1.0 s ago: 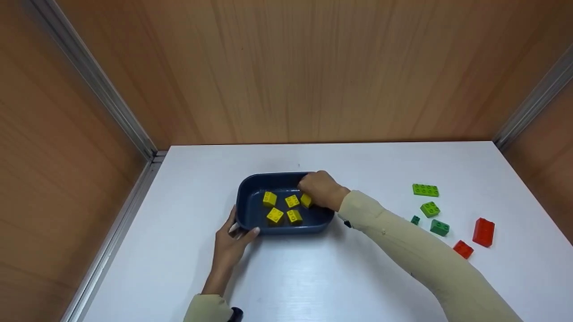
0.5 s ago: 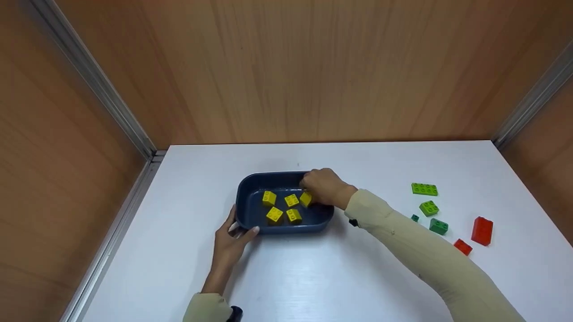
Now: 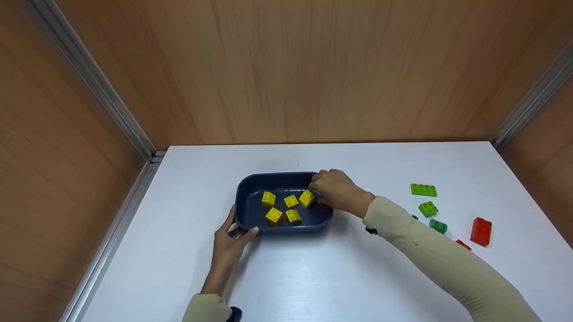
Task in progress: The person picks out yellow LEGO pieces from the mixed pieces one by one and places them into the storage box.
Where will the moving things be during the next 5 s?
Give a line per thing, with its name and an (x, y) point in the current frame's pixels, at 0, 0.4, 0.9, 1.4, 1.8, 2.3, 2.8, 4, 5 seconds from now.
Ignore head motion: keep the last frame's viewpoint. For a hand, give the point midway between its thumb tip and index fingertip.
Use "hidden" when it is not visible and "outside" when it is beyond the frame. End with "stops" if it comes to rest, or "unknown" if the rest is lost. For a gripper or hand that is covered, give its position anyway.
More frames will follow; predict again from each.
right hand: (309, 196) (318, 195) (330, 197) (346, 199) (361, 202) (379, 212) (398, 220) (440, 261) (443, 272)

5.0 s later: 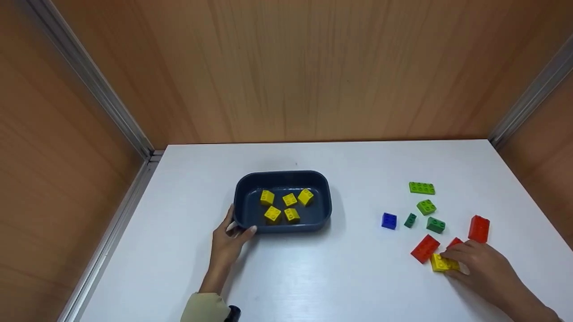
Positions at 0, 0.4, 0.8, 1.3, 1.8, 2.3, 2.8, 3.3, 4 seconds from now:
long yellow LEGO brick: (444, 263) (441, 254) (422, 239) (384, 222) (360, 209) (340, 200) (322, 194) (310, 201) (308, 209)
right hand: (441, 270) (438, 260) (417, 242) (381, 223) (357, 211) (336, 201) (318, 196) (307, 204) (302, 208)

